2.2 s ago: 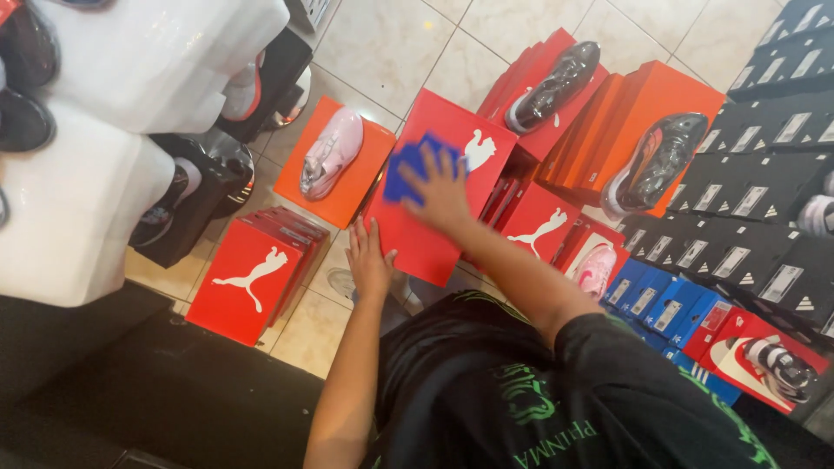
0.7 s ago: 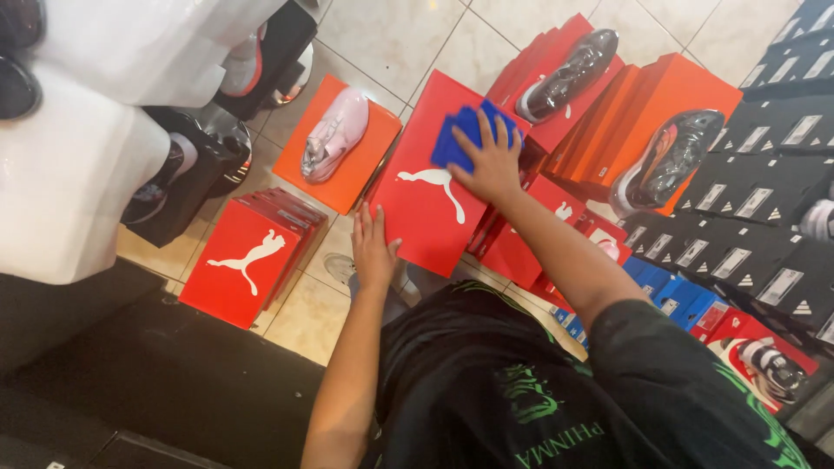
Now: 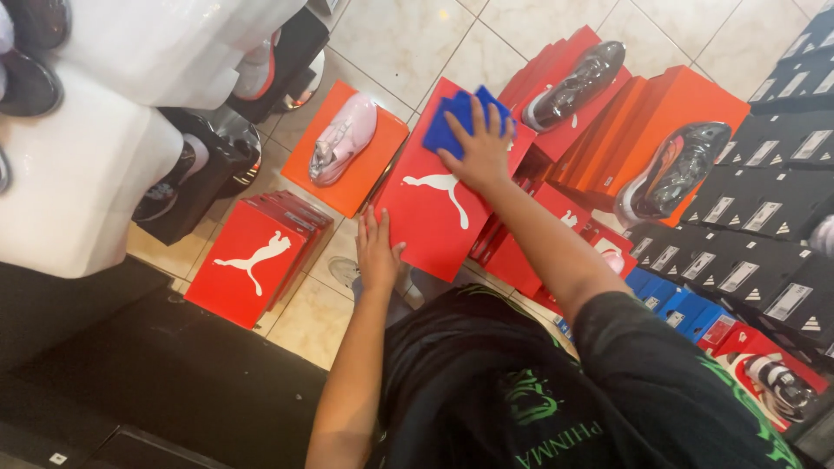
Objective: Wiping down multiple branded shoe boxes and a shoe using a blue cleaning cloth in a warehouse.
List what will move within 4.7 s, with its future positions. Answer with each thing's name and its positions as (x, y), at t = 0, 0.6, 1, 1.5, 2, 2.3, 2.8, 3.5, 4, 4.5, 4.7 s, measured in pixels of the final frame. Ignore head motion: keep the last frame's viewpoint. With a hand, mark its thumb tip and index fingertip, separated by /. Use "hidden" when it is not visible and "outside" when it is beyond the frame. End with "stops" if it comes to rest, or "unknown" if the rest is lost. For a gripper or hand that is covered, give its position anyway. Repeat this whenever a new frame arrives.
blue cleaning cloth: (464, 122) (464, 118) (465, 192) (428, 179) (423, 131) (504, 146) (449, 213) (452, 232) (400, 242) (384, 205) (422, 246)
left hand: (403, 244)/(385, 210) (403, 245)/(385, 210) (404, 247)/(386, 212) (400, 245)/(383, 211) (399, 245)/(383, 211) (402, 244)/(386, 211) (403, 246)/(384, 210) (375, 234)/(371, 206) (326, 229)/(344, 219) (318, 246)/(338, 239) (317, 237)/(337, 232)
right hand: (439, 154)/(445, 117) (438, 147)/(447, 109) (445, 218)/(443, 182) (412, 206)/(409, 169) (401, 164)/(403, 126) (474, 170)/(486, 135) (435, 243)/(427, 211) (439, 259)/(431, 227) (388, 270)/(382, 236) (361, 229)/(371, 195) (398, 267)/(406, 235)

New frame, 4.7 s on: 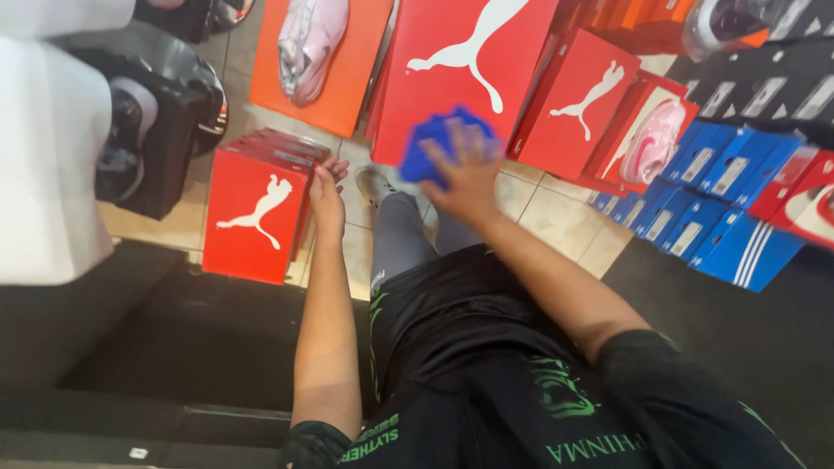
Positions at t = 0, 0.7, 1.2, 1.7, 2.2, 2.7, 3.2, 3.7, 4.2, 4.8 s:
blue cleaning cloth: (446, 147) (502, 92) outside outside (425, 46) (507, 29) (513, 76) (526, 85) (547, 19) (553, 5)
red Puma shoe box: (463, 55) (468, 41) (460, 33) (466, 38) (460, 41) (471, 30) stops
left hand: (316, 168)/(337, 158) (391, 113)/(378, 85) (385, 118)/(373, 93) (377, 117)/(371, 96) (322, 140)/(316, 117) (383, 96)/(380, 75) (423, 47)/(398, 7) (425, 49)/(393, 13) (431, 52)/(395, 14) (432, 48)/(393, 17)
right hand: (421, 181)/(423, 138) (462, 116)/(483, 71) (398, 38)/outside (390, 46)/outside (406, 99)/(398, 48) (467, 77)/(474, 24) (516, 86)/(540, 52) (529, 77)/(516, 63) (542, 23)/(543, 18) (547, 20)/(534, 26)

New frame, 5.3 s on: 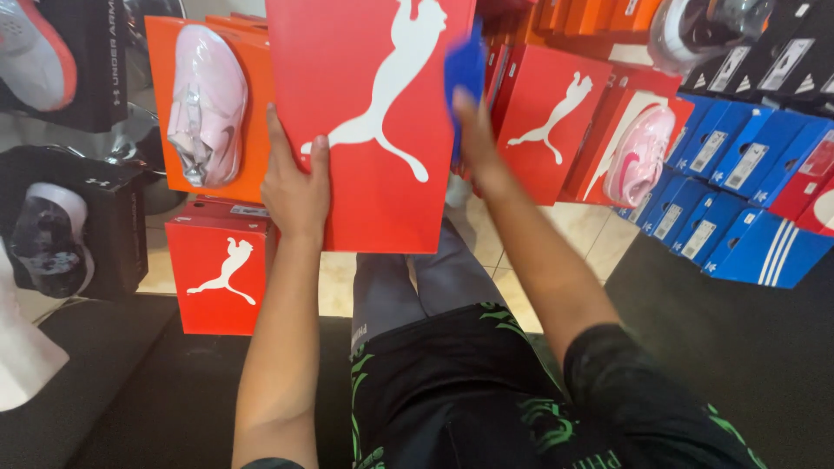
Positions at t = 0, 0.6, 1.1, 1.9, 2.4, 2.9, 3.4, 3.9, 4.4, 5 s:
blue cleaning cloth: (464, 81) (383, 265) (428, 257) (335, 252) (382, 231) (311, 201) (267, 45) (291, 155) (296, 165) (292, 120)
red Puma shoe box: (373, 111) (378, 117) (377, 119) (376, 117) (370, 113) (381, 107) (385, 99) (378, 97) (385, 105) (395, 110)
left hand: (320, 138)/(268, 108) (322, 138)/(276, 107) (326, 141)/(279, 108) (325, 142)/(278, 110) (281, 145)/(269, 109) (365, 244)/(344, 209) (259, 71)/(253, 34) (282, 166)/(281, 140) (287, 176)/(283, 147) (282, 138)/(284, 106)
right hand: (457, 106)/(456, 94) (425, 243)/(395, 226) (461, 231)/(419, 201) (374, 228)/(334, 217) (370, 259)/(392, 216) (359, 127)/(375, 67) (347, 139)/(372, 63) (353, 150)/(372, 67) (356, 152)/(380, 68) (364, 155)/(386, 71)

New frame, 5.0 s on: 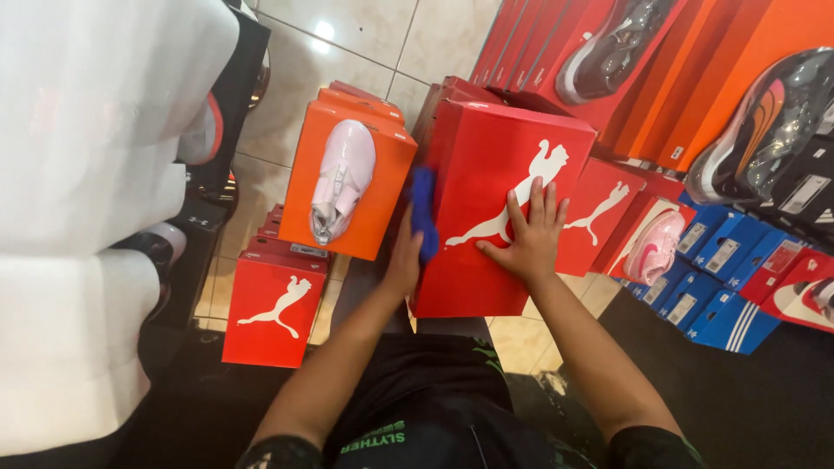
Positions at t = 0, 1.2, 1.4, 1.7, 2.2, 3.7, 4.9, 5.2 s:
blue cleaning cloth: (424, 212) (436, 135) (488, 106) (579, 136) (523, 112) (524, 186) (440, 251) (422, 209)
red Puma shoe box: (499, 211) (496, 208) (493, 210) (473, 210) (477, 213) (512, 216) (483, 211) (493, 212)
left hand: (418, 227)/(414, 198) (432, 147)/(420, 123) (497, 95)/(474, 81) (608, 122)/(568, 120) (553, 100)/(513, 96) (550, 222)/(570, 194) (475, 277)/(471, 248) (425, 217)/(404, 190)
right hand: (474, 243)/(508, 190) (470, 242)/(505, 191) (466, 243)/(503, 191) (478, 238)/(500, 191) (473, 239)/(496, 191) (600, 262)/(616, 209) (587, 250)/(583, 218) (520, 258)/(546, 227)

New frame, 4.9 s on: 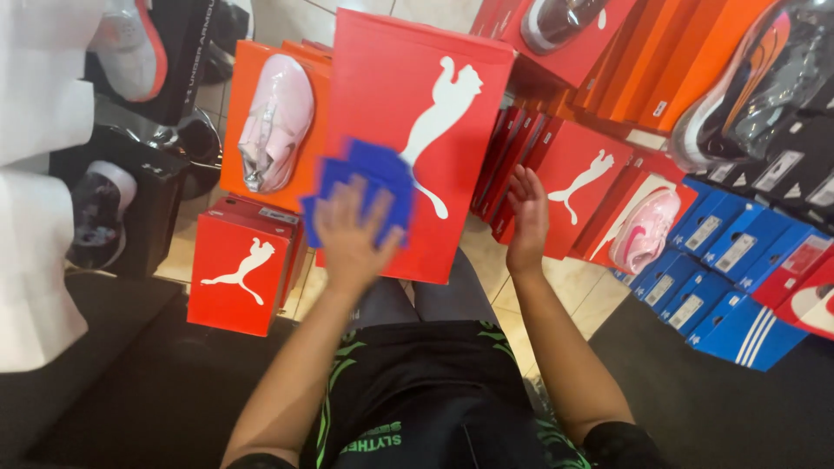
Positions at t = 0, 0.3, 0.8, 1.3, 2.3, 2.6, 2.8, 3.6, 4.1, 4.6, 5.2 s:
blue cleaning cloth: (361, 193) (340, 142) (548, 189) (570, 111) (572, 115) (599, 218) (556, 271) (518, 245) (536, 257) (586, 218) (547, 294)
red Puma shoe box: (412, 150) (423, 152) (461, 190) (491, 190) (475, 194) (472, 191) (470, 193) (473, 186) (479, 184) (502, 174) (491, 175)
left hand: (403, 228)/(394, 191) (339, 149)/(323, 120) (514, 232)/(514, 146) (571, 133)/(561, 89) (585, 145)/(587, 100) (611, 251)/(625, 211) (554, 300)/(570, 260) (518, 281)/(555, 261) (527, 285)/(563, 286) (586, 264)/(629, 245) (544, 317)/(564, 322)
right hand: (527, 200)/(530, 167) (459, 211)/(492, 179) (587, 284)/(585, 213) (595, 301)/(598, 245) (585, 293)/(583, 243) (586, 294)/(578, 248) (586, 298)/(577, 251) (594, 296)/(582, 250) (599, 308)/(590, 260) (613, 297)/(601, 237) (603, 302)/(589, 252)

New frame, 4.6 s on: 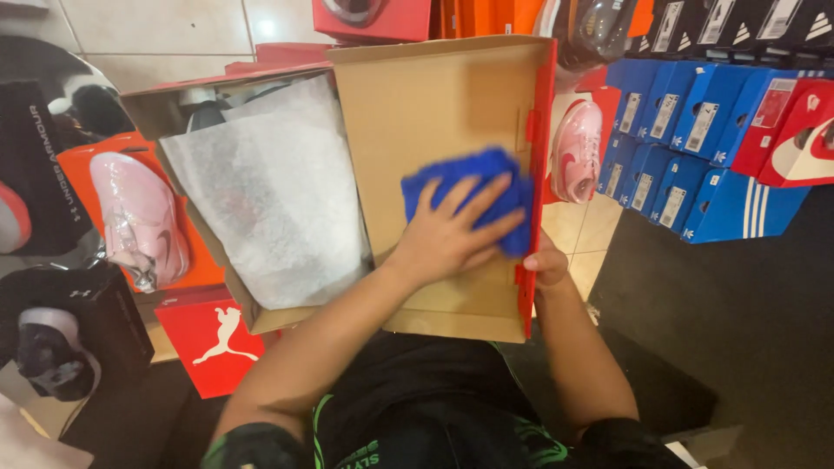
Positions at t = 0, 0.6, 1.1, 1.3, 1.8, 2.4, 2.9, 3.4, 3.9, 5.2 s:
blue cleaning cloth: (469, 199) (466, 289) (463, 112) (458, 276) (459, 215) (431, 120) (246, 419) (250, 406) (340, 331) (234, 444)
red Puma shoe box: (365, 190) (366, 188) (361, 186) (375, 196) (372, 188) (373, 182) (232, 274) (205, 235) (255, 205) (204, 394)
left hand: (492, 245)/(518, 214) (470, 314)/(490, 313) (501, 178)/(517, 146) (460, 311)/(478, 304) (467, 261)/(481, 241) (475, 185)/(483, 144) (267, 417)/(282, 390) (249, 373)/(269, 369) (286, 310)/(298, 285) (192, 437)/(217, 425)
right hand: (529, 269)/(501, 207) (532, 271)/(504, 221) (540, 262)/(520, 230) (542, 259)/(522, 227) (545, 250)/(517, 212) (541, 263)/(526, 206) (274, 364)/(345, 266) (190, 209)/(179, 126) (224, 135)/(248, 112) (208, 363)/(203, 336)

